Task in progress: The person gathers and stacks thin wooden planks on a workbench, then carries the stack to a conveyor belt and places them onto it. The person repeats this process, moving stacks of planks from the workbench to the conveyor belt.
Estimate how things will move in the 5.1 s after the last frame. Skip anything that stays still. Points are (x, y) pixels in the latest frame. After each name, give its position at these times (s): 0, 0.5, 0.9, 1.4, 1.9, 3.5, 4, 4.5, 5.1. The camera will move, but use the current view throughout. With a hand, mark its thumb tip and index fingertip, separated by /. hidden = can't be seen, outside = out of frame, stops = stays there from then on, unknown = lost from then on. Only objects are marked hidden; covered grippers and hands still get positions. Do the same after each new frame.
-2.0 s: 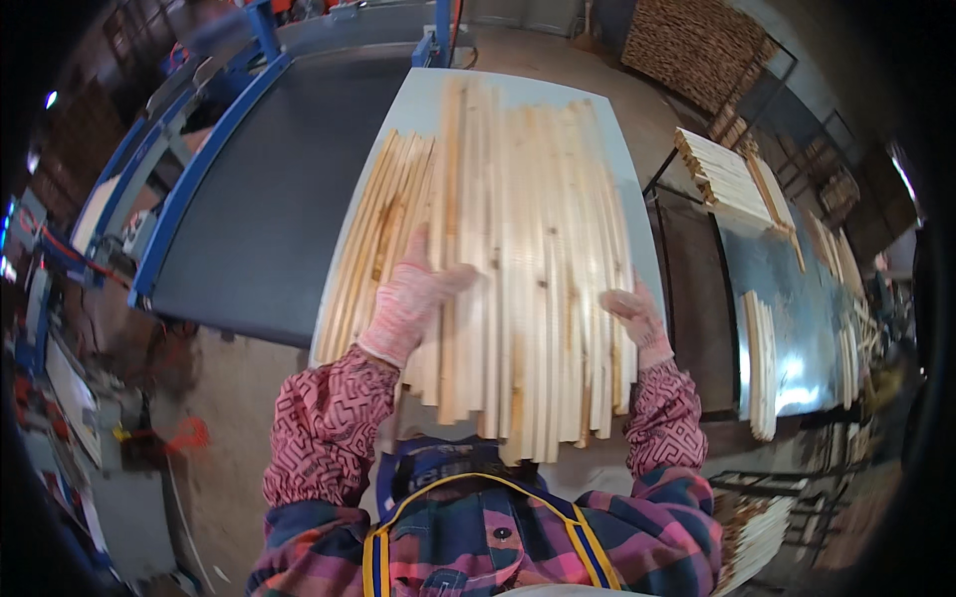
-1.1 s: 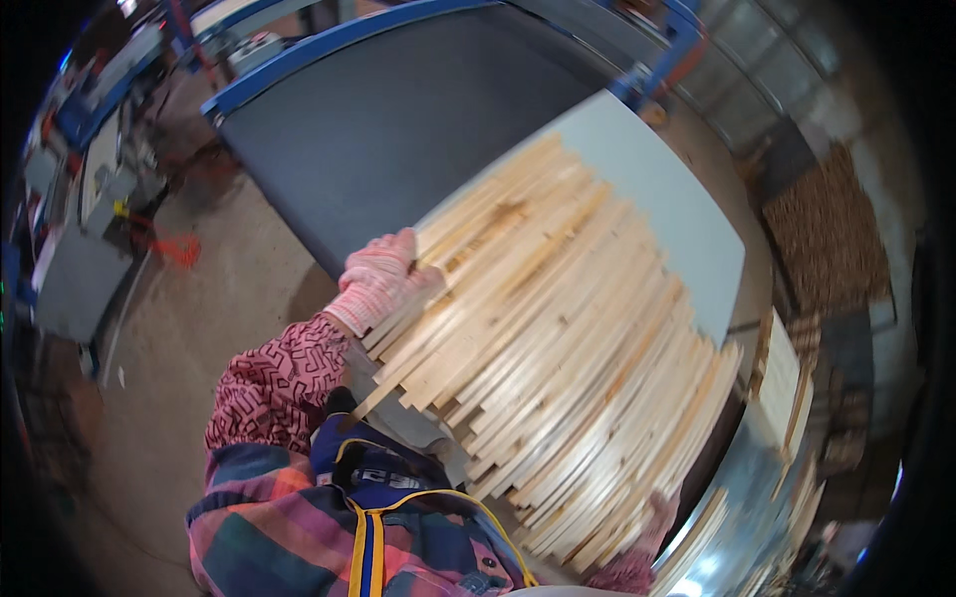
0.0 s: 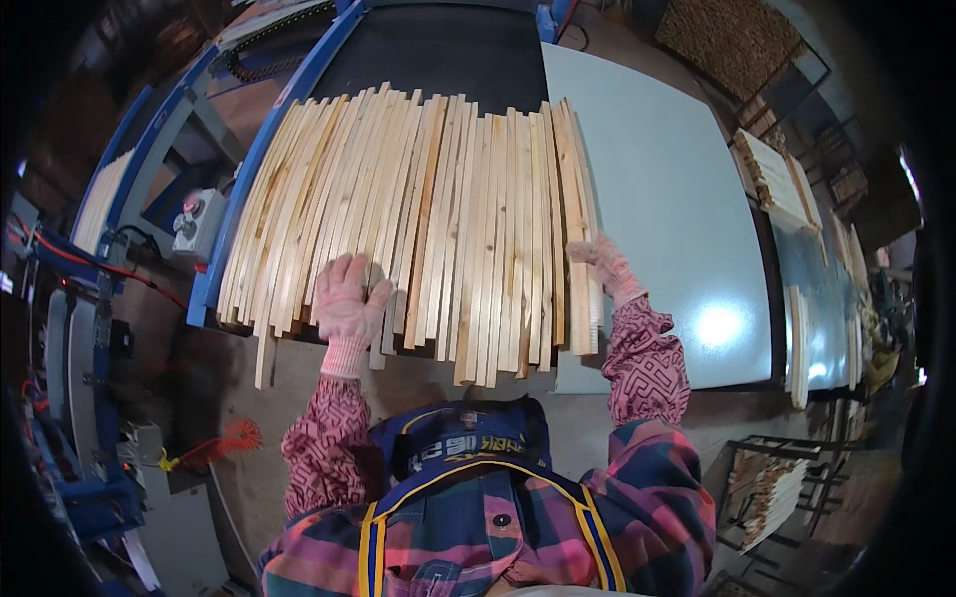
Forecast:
small bunch of wooden strips: (580, 224) (657, 263) stops
red marking crayon: hidden hidden hidden (220, 306) (420, 249) (453, 237) (220, 313) hidden hidden
left hand: (386, 290)/(363, 258) (230, 349)/(215, 339) (236, 295)/(227, 296) (227, 316)/(218, 309) (287, 313)/(270, 277) (274, 316)/(270, 297) (215, 335)/(206, 315) (236, 304)/(226, 295) (294, 344)/(284, 326)
right hand: (567, 239)/(576, 234) (657, 305)/(670, 288) (675, 255)/(688, 233) (291, 310)/(289, 277) (395, 258)/(397, 253) (449, 254)/(461, 263) (213, 307)/(225, 290) (216, 262)/(212, 249) (454, 463)/(450, 452)

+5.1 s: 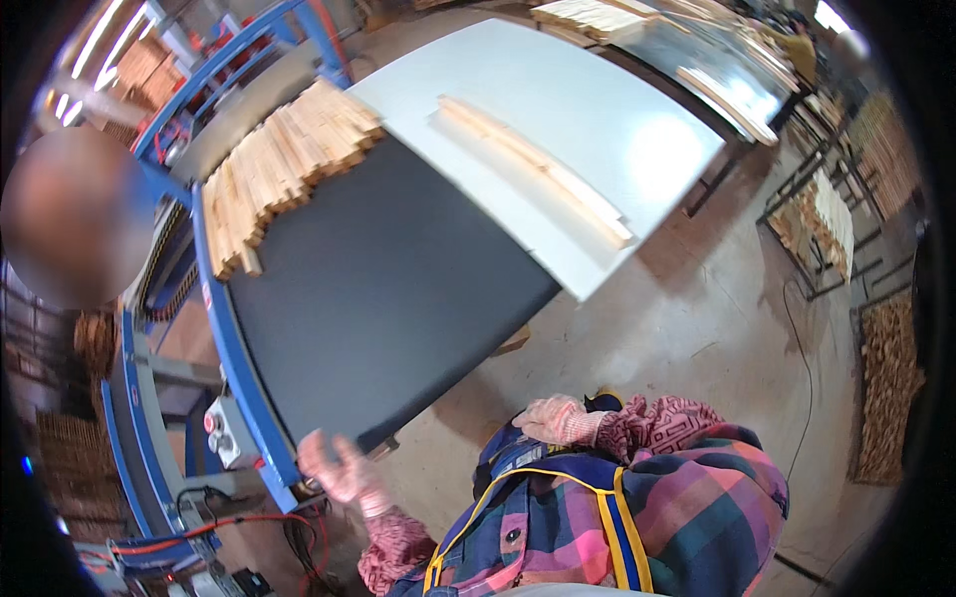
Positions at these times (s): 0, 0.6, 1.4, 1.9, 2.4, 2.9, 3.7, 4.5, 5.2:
bundle of pale wooden planks: hidden (831, 208) (831, 208) (831, 208) (831, 208) (831, 208) (835, 233) (841, 217) (818, 217)
left hand: (341, 440)/(323, 434) (730, 303)/(726, 297) (768, 222)/(763, 224) (798, 227)/(792, 229) (804, 197)/(802, 196) (824, 200)/(821, 188) (842, 254)/(831, 246) (838, 214)/(833, 207) (796, 194)/(789, 200)
right hand: (523, 430)/(516, 425) (718, 343)/(711, 340) (786, 347)/(783, 353) (833, 233)/(830, 237) (810, 176)/(818, 189) (823, 198)/(824, 205) (845, 246)/(847, 259) (843, 239)/(843, 244) (831, 244)/(831, 247)

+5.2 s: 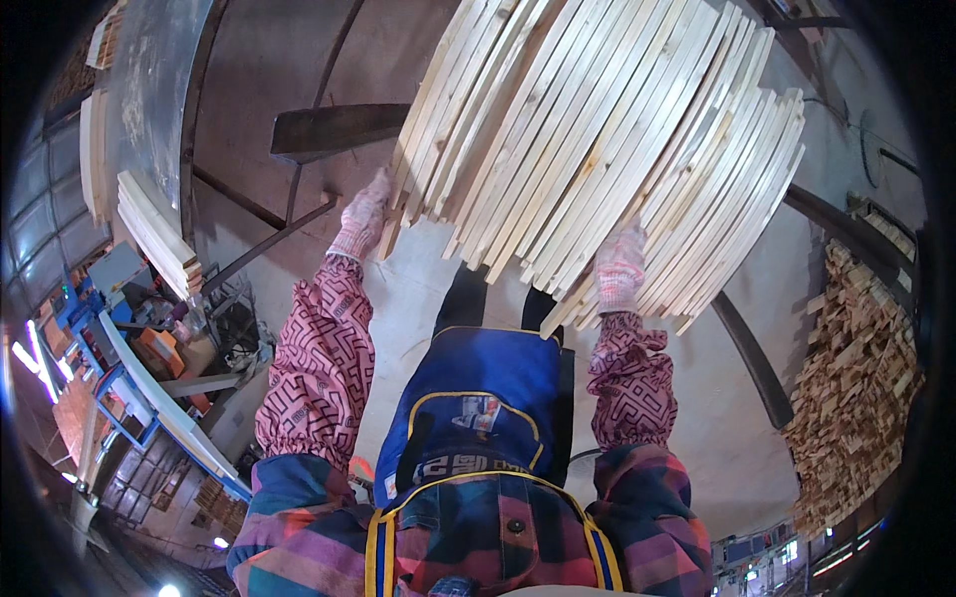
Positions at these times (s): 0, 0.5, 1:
bundle of pale wooden planks: (575, 134) (593, 135) (609, 122)
left hand: (389, 182)/(392, 184) (456, 213)/(449, 193) (511, 99)/(485, 83)
right hand: (616, 227)/(634, 218) (670, 235)/(674, 224) (712, 172)/(702, 151)

